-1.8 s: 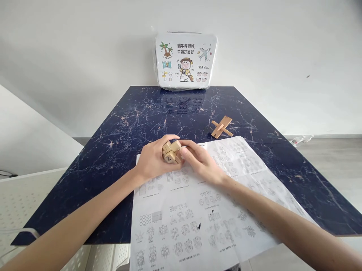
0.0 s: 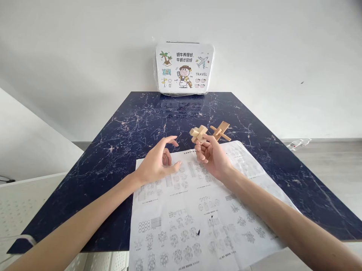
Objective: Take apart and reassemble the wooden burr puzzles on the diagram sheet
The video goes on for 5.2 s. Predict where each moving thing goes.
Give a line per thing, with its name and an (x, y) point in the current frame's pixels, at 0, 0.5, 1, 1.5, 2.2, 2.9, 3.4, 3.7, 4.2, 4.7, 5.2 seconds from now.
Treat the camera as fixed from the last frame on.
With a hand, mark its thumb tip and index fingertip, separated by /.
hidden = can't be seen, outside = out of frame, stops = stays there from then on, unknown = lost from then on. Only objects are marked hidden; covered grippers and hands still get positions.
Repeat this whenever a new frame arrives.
brown plank cross puzzle: (221, 131) (221, 131) (221, 131) (221, 131) (221, 131) (221, 131) (221, 131) (213, 132) (212, 131) (215, 130) (222, 126)
left hand: (182, 164)/(179, 138) (179, 159)/(181, 149) (174, 165)/(178, 166) (164, 151)/(166, 150) (150, 135)/(141, 138) (148, 131)/(132, 134) (149, 130)/(133, 135) (149, 131)/(134, 135) stops
right hand: (201, 134)/(200, 144) (191, 142)/(185, 147) (187, 147)/(186, 154) (190, 146)/(202, 157) (195, 144)/(209, 156) (203, 139)/(216, 152) (211, 134)/(209, 123) (216, 130)/(211, 123) (216, 130)/(213, 123) (215, 132)/(211, 126) (220, 130)/(216, 121)

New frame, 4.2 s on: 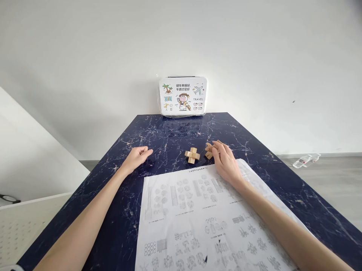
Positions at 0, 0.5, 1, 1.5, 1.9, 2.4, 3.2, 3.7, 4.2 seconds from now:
brown plank cross puzzle: (211, 151) (214, 150) (219, 146) (191, 168) (186, 176) (183, 178) stops
left hand: (154, 151)/(140, 155) (154, 152)/(141, 156) (154, 152)/(142, 157) (162, 152)/(155, 159) (191, 193)/(193, 164) (188, 197)/(190, 164) (186, 196)/(190, 166) (187, 197)/(191, 167) (189, 199)/(192, 168)
right hand: (214, 149)/(211, 143) (213, 151)/(210, 145) (217, 149)/(214, 141) (193, 172)/(186, 160) (190, 175)/(184, 170) (190, 177)/(188, 178) (192, 178)/(189, 181) (193, 179)/(190, 181) (194, 176)/(190, 178)

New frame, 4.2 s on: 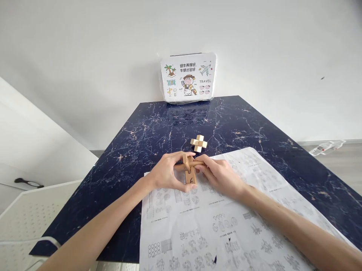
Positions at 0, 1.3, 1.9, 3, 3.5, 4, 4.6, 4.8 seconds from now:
brown plank cross puzzle: (189, 168) (195, 158) (193, 163) (193, 162) (195, 164) (197, 163) hidden hidden
brown plank with T-shaped notch: hidden (168, 146) (170, 152) (162, 155) stops
brown plank marked 3: hidden hidden hidden hidden hidden hidden (202, 192) (196, 179)
brown plank with oval slot: hidden hidden hidden hidden hidden hidden (193, 157) (200, 159)
left hand: (194, 188)/(197, 157) (177, 146)/(175, 149) (177, 152)/(173, 150) (197, 185)/(197, 151) (197, 184)/(197, 151) (202, 191)/(202, 150) (203, 182)/(222, 180) (196, 174)/(207, 172)
right hand: (199, 165)/(195, 167) (204, 157)/(202, 161) (202, 159)/(201, 163) (202, 159)/(198, 161) (203, 157)/(202, 156) (205, 154)/(204, 153) (205, 160)/(204, 160) (201, 160)/(199, 161)

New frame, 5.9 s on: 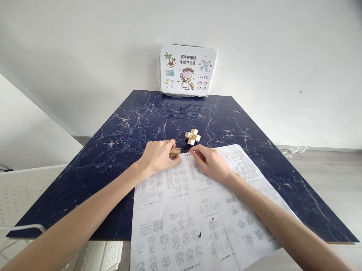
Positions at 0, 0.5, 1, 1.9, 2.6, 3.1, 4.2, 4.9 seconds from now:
pale wooden burr puzzle: (192, 136) (192, 136) (192, 136) (195, 133) (193, 135) (180, 143) stops
brown plank with T-shaped notch: (157, 144) (157, 144) (150, 146) (157, 138) stops
brown plank marked 3: (174, 152) (181, 155) (180, 150) (179, 154) (178, 156) hidden hidden hidden
brown plank with oval slot: (165, 143) (164, 143) (159, 143) (152, 144) stops
left hand: (177, 156)/(172, 150) (191, 166)/(178, 154) (190, 164)/(177, 152) (186, 162)/(181, 151) (187, 158)/(183, 150) (185, 150)/(183, 137) (185, 151)/(184, 138) (186, 154)/(183, 135)
right hand: (194, 153)/(190, 154) (194, 154)/(190, 154) (193, 154)/(189, 151) (195, 142)/(196, 135) (199, 134)/(199, 136) (190, 141)/(186, 143) (189, 145)/(187, 141) (184, 148)/(185, 150)

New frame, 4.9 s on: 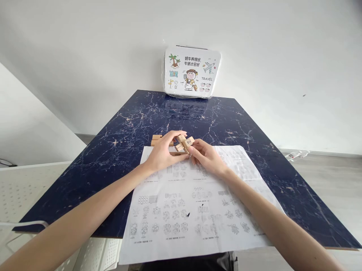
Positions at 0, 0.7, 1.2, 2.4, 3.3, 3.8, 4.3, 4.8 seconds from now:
pale wooden burr puzzle: (184, 144) (184, 143) (187, 147) (185, 144) (181, 156) (185, 155) (192, 142) (185, 147)
left hand: (189, 154)/(187, 135) (190, 151)/(189, 135) (193, 159)/(190, 139) (189, 153)/(191, 144) (189, 168)/(181, 164) (191, 166)/(184, 160) (191, 161)/(188, 146) (188, 148)/(187, 146)
right hand: (188, 148)/(188, 150) (187, 150)/(187, 148) (190, 153)/(193, 152) (187, 156)/(190, 154) (188, 153)/(186, 153) (191, 150)/(189, 149) (200, 138)/(197, 143) (191, 145)/(192, 150)

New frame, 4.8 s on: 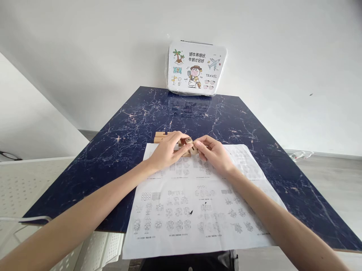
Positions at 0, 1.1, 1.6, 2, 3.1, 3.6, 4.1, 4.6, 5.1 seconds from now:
pale wooden burr puzzle: (189, 144) (188, 144) (189, 144) (189, 145) (194, 143) (196, 147) (192, 151) (193, 150) (196, 148)
left hand: (192, 145)/(191, 143) (193, 149)/(192, 142) (192, 146)/(190, 146) (192, 146)/(188, 148) (193, 149)/(191, 144) (195, 149)/(193, 152) (192, 144)/(190, 151) (187, 137)/(188, 145) (183, 133)/(179, 144)
right hand: (195, 142)/(195, 147) (196, 142)/(197, 147) (195, 142)/(198, 147) (196, 142)/(198, 149) (197, 140)/(194, 139) (199, 143)/(192, 148) (194, 142)/(192, 147) (200, 141)/(195, 146) (201, 135)/(200, 143)

